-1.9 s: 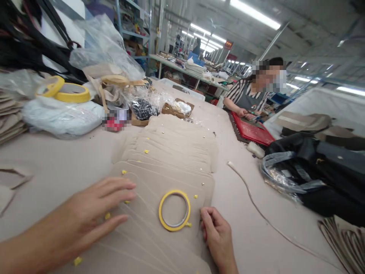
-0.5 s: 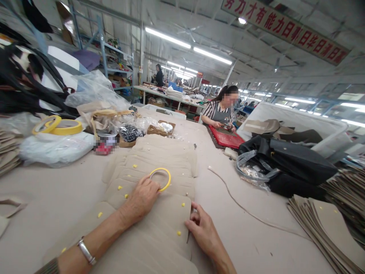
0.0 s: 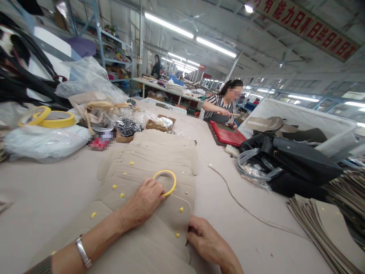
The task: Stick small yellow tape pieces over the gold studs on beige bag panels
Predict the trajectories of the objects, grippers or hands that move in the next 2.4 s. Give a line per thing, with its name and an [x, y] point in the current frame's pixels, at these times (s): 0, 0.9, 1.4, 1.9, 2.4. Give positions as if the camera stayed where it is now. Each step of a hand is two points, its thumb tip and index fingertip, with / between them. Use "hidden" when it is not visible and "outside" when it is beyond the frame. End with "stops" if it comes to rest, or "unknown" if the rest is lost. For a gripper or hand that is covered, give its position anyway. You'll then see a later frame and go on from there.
thin yellow tape roll: [164, 183] [154, 191] [152, 185] [78, 178] [86, 185]
stack of beige bag panels: [137, 236] [129, 247] outside outside [104, 272]
left hand: [162, 194]/[162, 198] [153, 203]/[154, 208] [152, 195]/[155, 197] [76, 188]/[75, 183] [80, 196]/[85, 193]
right hand: [191, 237]/[178, 236] [183, 215]/[177, 216] [186, 217]/[184, 204] [154, 206]/[152, 200] [140, 206]/[146, 212]

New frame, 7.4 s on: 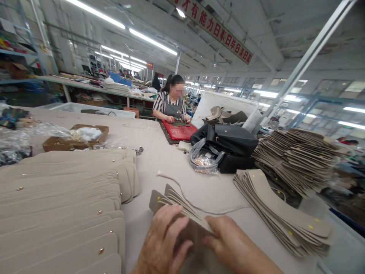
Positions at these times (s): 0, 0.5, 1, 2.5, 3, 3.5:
stack of beige bag panels: [185, 225] [230, 243] outside hidden [272, 268] [269, 225]
left hand: [178, 240]/[184, 225] [216, 211]/[193, 179] [226, 258]/[214, 236] unknown
right hand: [209, 242]/[205, 243] [231, 228]/[219, 209] [220, 245]/[205, 233] unknown

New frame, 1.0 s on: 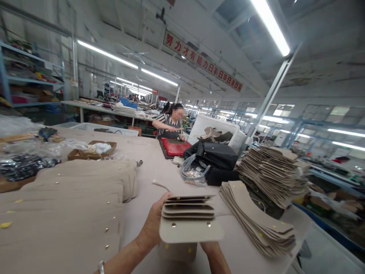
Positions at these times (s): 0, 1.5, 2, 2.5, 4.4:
stack of beige bag panels: [187, 222] hidden [208, 233] [231, 224] [218, 208]

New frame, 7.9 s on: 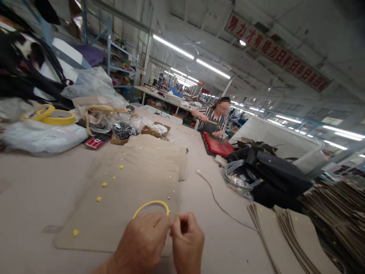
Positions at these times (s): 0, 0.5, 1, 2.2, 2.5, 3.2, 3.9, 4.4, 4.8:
thin yellow tape roll: [151, 215] [144, 214] [144, 217] [143, 219] [144, 226] [151, 221] [146, 219] [146, 219] [143, 213]
beige bag panel: [111, 228] [111, 228] [111, 228] [111, 228] [111, 228] [111, 228] [111, 228] [111, 228] [102, 250]
small yellow tape piece: hidden [170, 241] [165, 242] outside stops
small yellow tape piece: hidden hidden hidden hidden hidden [176, 222] [171, 224] [172, 226] [164, 240]
left hand: [169, 228]/[169, 240] [152, 229]/[151, 234] [152, 234]/[150, 237] [150, 229]/[160, 205] [151, 242]/[162, 220] [158, 232]/[158, 244] [155, 236]/[153, 241] [152, 235]/[153, 240] [149, 225]/[161, 218]
right hand: [178, 214]/[177, 223] [169, 236]/[171, 247] [165, 239]/[165, 248] [170, 243]/[164, 246] [164, 242]/[154, 241] [174, 221]/[172, 229] [170, 219]/[168, 225] [172, 224]/[170, 228] [166, 238]/[163, 241]

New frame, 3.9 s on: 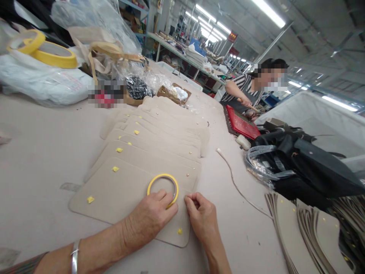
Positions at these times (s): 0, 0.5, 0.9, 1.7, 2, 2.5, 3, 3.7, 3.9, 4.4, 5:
thin yellow tape roll: [163, 192] [162, 192] [162, 191] [156, 203] [165, 205] [155, 188] [154, 188] [154, 188] [159, 189] [163, 203] [166, 189]
beige bag panel: [130, 202] [130, 202] [119, 218] [111, 228] stops
small yellow tape piece: [186, 198] [186, 200] [179, 214] hidden hidden [178, 224] stops
small yellow tape piece: hidden hidden hidden hidden [188, 202] [181, 202] [177, 200] [177, 199] [177, 201] [177, 205] [178, 211]
left hand: [172, 210]/[170, 214] [169, 208]/[170, 213] [169, 205]/[182, 200] [168, 215]/[171, 223] [173, 219]/[173, 230] [164, 203]/[164, 208] [162, 203]/[163, 208] [160, 202]/[164, 207] [165, 204]/[173, 204] [172, 221]/[183, 211] [174, 201]/[175, 210]
right hand: [188, 197]/[185, 202] [189, 202]/[186, 203] [183, 214]/[180, 217] [182, 221]/[174, 222] [186, 203]/[185, 207] [182, 200]/[182, 207] [180, 201]/[178, 208] [181, 200]/[178, 206] [181, 207]/[177, 215] [184, 221]/[174, 225] [188, 191]/[186, 196]

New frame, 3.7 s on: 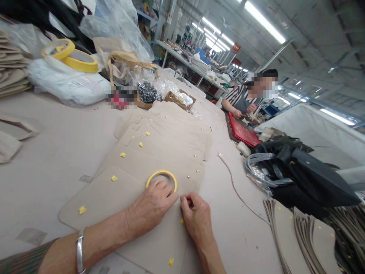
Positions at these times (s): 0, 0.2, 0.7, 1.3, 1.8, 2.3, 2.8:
thin yellow tape roll: [161, 186] [167, 186] [173, 198] [174, 186] [168, 185] [166, 185] [165, 186]
small yellow tape piece: [181, 198] [182, 199] [182, 204] [182, 209] stops
small yellow tape piece: hidden hidden hidden [193, 191] [188, 184] stops
left hand: [167, 199]/[170, 204] [172, 200]/[180, 201] [180, 214]/[190, 206] [181, 197]/[181, 205] [176, 201]/[175, 205] [175, 200]/[175, 203] [175, 194]/[174, 199]
right hand: [185, 198]/[182, 204] [186, 205]/[182, 212] [190, 215]/[182, 219] [193, 190]/[191, 195] [189, 184]/[186, 188] [191, 187]/[189, 188] [192, 183]/[187, 183]

